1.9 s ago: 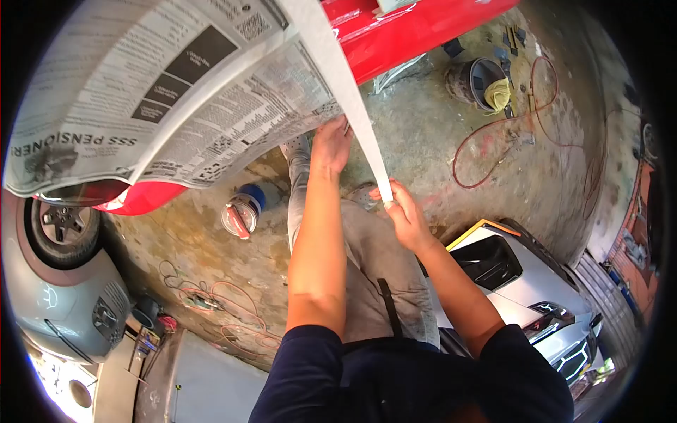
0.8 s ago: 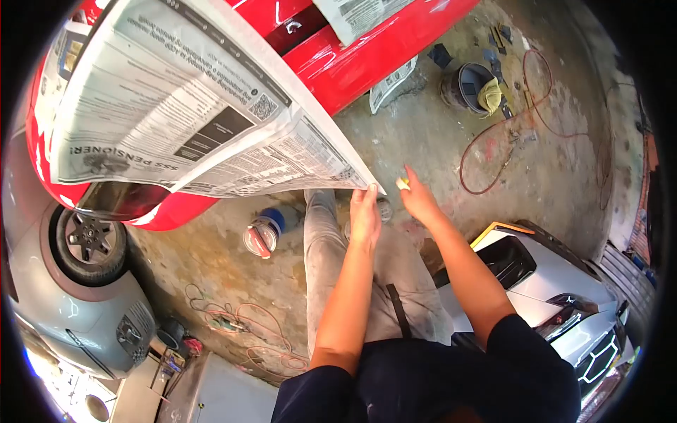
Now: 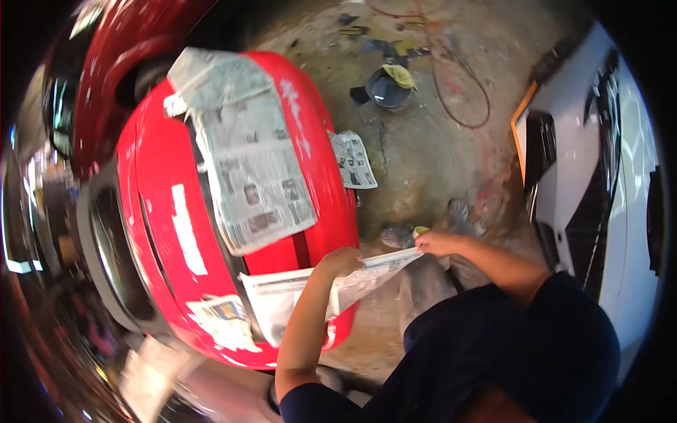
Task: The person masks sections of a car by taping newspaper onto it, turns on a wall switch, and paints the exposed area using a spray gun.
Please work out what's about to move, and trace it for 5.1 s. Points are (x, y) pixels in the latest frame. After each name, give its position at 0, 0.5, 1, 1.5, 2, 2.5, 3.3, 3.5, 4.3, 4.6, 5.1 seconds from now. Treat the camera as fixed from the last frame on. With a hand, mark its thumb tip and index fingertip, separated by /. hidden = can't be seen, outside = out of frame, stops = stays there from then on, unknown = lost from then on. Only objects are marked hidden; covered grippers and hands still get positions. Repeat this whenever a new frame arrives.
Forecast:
masking tape roll: (421, 233) (439, 227) (396, 181) (346, 203) (335, 198) (336, 212) (404, 178) (388, 179) (343, 193) (341, 194) (380, 199)
black-and-white newspaper sheet with crossword: (317, 294) (331, 294) (303, 230) (269, 135) (279, 127) (277, 130) (278, 130) (269, 140) (276, 129) (283, 126) (366, 99)
left hand: (364, 264)/(358, 259) (285, 291)/(277, 289) (226, 226)/(233, 213) (270, 74)/(270, 74) (294, 80)/(293, 76) (312, 117)/(314, 103) (315, 88)/(306, 73) (310, 79)/(301, 67) (241, 137)/(214, 132) (249, 128)/(236, 137) (381, 95)/(377, 102)
right hand: (418, 253)/(419, 250) (436, 259)/(432, 253) (393, 204)/(386, 202) (340, 201)/(337, 206) (333, 188)/(330, 197) (325, 203)/(327, 207) (390, 173)/(385, 175) (371, 176)/(368, 177) (331, 204)/(326, 194) (330, 207)/(326, 200) (366, 203)/(367, 181)

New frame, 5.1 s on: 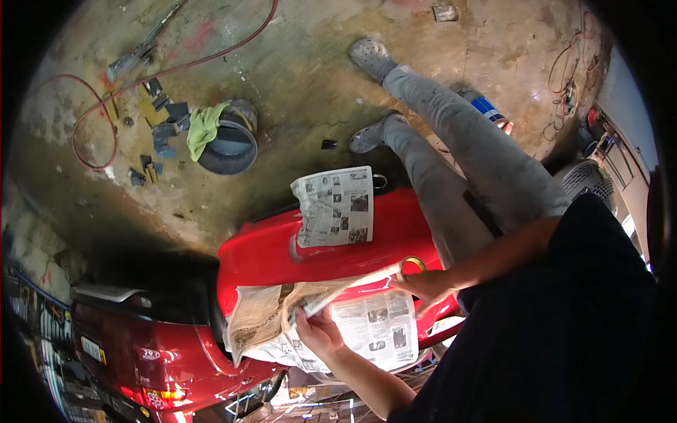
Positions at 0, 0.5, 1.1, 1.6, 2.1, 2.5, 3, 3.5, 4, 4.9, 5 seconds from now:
masking tape roll: (413, 270) (396, 243) (395, 240) (391, 237) (389, 234) (382, 219) (342, 238) (347, 234) (343, 235) (337, 246) (337, 246)
black-and-white newspaper sheet with crossword: (296, 307) (296, 256) (304, 244) (312, 270) (316, 273) (314, 270) (314, 277) (315, 277) (324, 273) (307, 273) (307, 273)
left hand: (293, 309)/(297, 294) (215, 280)/(213, 275) (218, 267)/(216, 258) (222, 277)/(220, 276) (303, 273)/(303, 262) (306, 265)/(303, 261) (294, 273)/(292, 270) (279, 274)/(277, 272) (318, 260)/(320, 254) (331, 258)/(329, 255) (333, 257)/(331, 258)
right hand: (418, 316)/(390, 282) (378, 230)/(374, 233) (377, 234)/(378, 227) (375, 250)/(373, 251) (372, 260)/(372, 258) (369, 246)/(370, 246) (340, 265)/(340, 261) (342, 259)/(344, 257) stops

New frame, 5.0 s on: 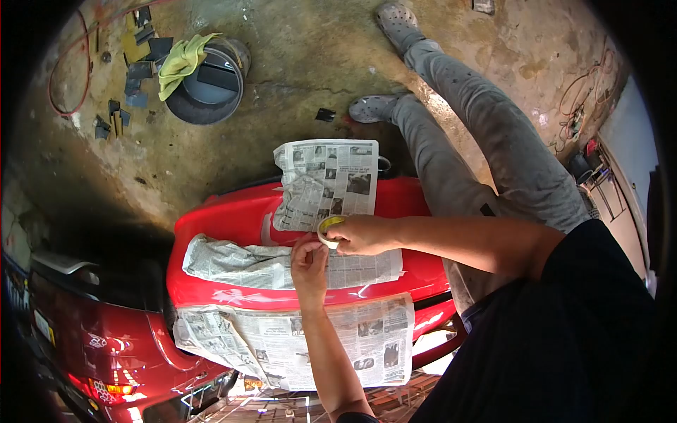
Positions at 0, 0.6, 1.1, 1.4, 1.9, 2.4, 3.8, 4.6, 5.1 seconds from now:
masking tape roll: (333, 232) (338, 228) (332, 224) (328, 230) (328, 222) (330, 196) (494, 50) (434, 335) (475, 354)
newspaper sheet with colour pictures: hidden hidden hidden hidden hidden hidden (432, 335) (432, 335) (431, 351)
left hand: (325, 247)/(323, 247) (324, 248)/(325, 242) (323, 247)/(325, 245) (318, 251)/(322, 254) (331, 246)/(329, 250) (315, 251)/(294, 229) (464, 273)/(451, 257) (472, 342)/(471, 345) (454, 359)/(450, 361)
right hand: (343, 251)/(338, 245) (337, 248)/(336, 244) (340, 246)/(334, 240) (344, 250)/(337, 244) (345, 242)/(331, 235) (317, 226)/(321, 224) (485, 80)/(464, 74) (444, 324)/(437, 312) (484, 341)/(478, 334)

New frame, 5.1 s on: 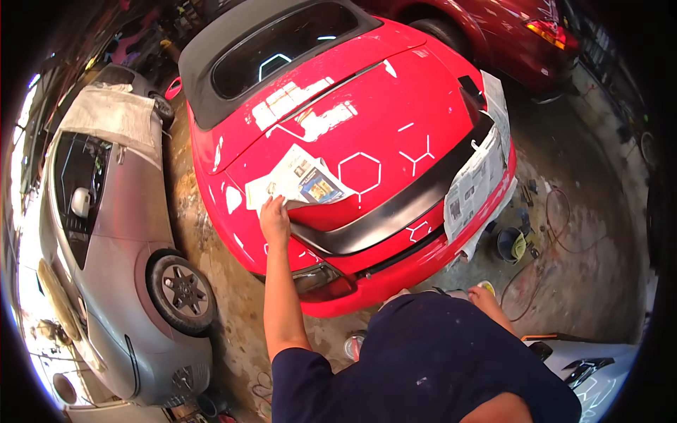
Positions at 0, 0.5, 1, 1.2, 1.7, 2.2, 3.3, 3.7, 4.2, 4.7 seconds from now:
masking tape roll: (486, 290) (478, 204) (471, 230) (468, 237) (502, 284) (471, 334) (424, 197) (425, 196) stops
newspaper sheet with colour pictures: (305, 182) (384, 188) (418, 255) (423, 237) (415, 276) (410, 282) (376, 256) stops
left hand: (282, 206)/(282, 198) (382, 219)/(372, 219) (352, 236)/(337, 228) (442, 268)/(433, 254) (331, 279)/(320, 270) (401, 200)/(397, 194) (411, 206)/(409, 201) (409, 204)/(408, 200) (409, 206)/(407, 204) (413, 208)/(411, 206)
right hand: (470, 296)/(469, 292) (437, 233)/(442, 201) (465, 238)/(457, 222) (437, 266)/(440, 250) (487, 285)/(482, 277) (467, 323)/(462, 324) (427, 212)/(424, 207) (423, 212)/(422, 206) (422, 210)/(420, 207) (429, 211)/(427, 205)

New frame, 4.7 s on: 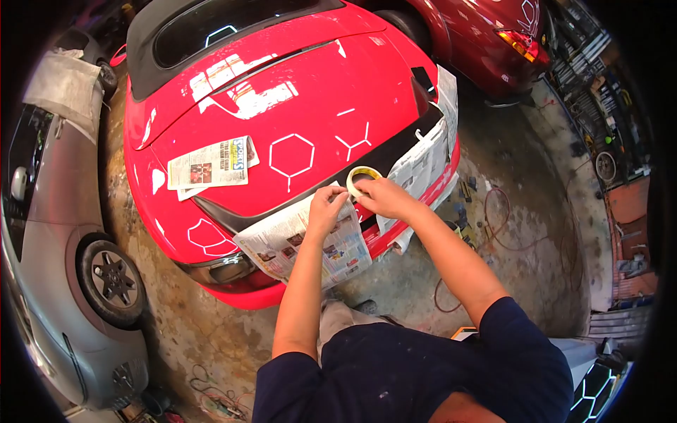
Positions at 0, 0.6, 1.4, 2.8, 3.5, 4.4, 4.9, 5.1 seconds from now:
masking tape roll: (364, 183) (358, 186) (383, 240) (385, 293) (384, 294) (412, 317) (474, 307) (469, 232)
newspaper sheet with colour pictures: (300, 245) (302, 242) (327, 248) (289, 249) (296, 245) (347, 270) (438, 297) (442, 287)
left hand: (343, 195)/(342, 192) (339, 197)/(338, 196) (342, 186)/(338, 186) (369, 274)/(368, 269) (380, 288)/(380, 285) (403, 302)/(400, 293) (422, 267)/(413, 263) (410, 299)/(413, 293)
right hand: (362, 199)/(360, 193) (357, 202)/(358, 197) (391, 242)/(382, 240) (383, 289)/(382, 293) (382, 288)/(380, 290) (406, 329)/(404, 328) (471, 328)/(463, 323) (459, 249)/(452, 244)

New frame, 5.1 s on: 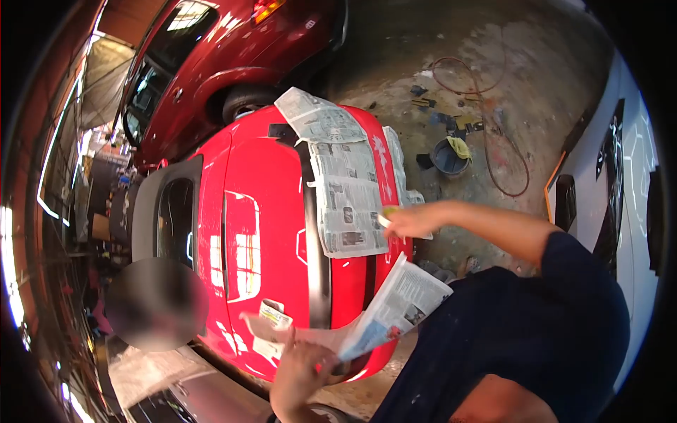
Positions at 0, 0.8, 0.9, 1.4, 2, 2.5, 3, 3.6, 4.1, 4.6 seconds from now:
masking tape roll: (388, 217) (317, 215) (317, 215) hidden hidden hidden hidden hidden hidden hidden
newspaper sheet with colour pictures: (370, 317) (361, 260) (375, 224) (444, 117) (416, 158) (415, 180) (423, 179) (419, 186) stops
left hand: (331, 359)/(330, 354) (331, 259)/(327, 252) (347, 213)/(344, 206) (430, 101)/(433, 99) (413, 138)/(412, 140) (406, 155)/(404, 155) (410, 160)/(410, 161) (403, 166)/(402, 166) (408, 174)/(405, 175) (409, 183)/(408, 183)
right hand: (397, 238)/(390, 239) (344, 228)/(336, 239) (384, 201)/(378, 203) (448, 117)/(446, 121) (428, 173)/(427, 178) (410, 182)/(407, 186) (413, 173)/(413, 180) (409, 179)/(409, 182) (408, 179)/(407, 185) (416, 185)/(416, 190)

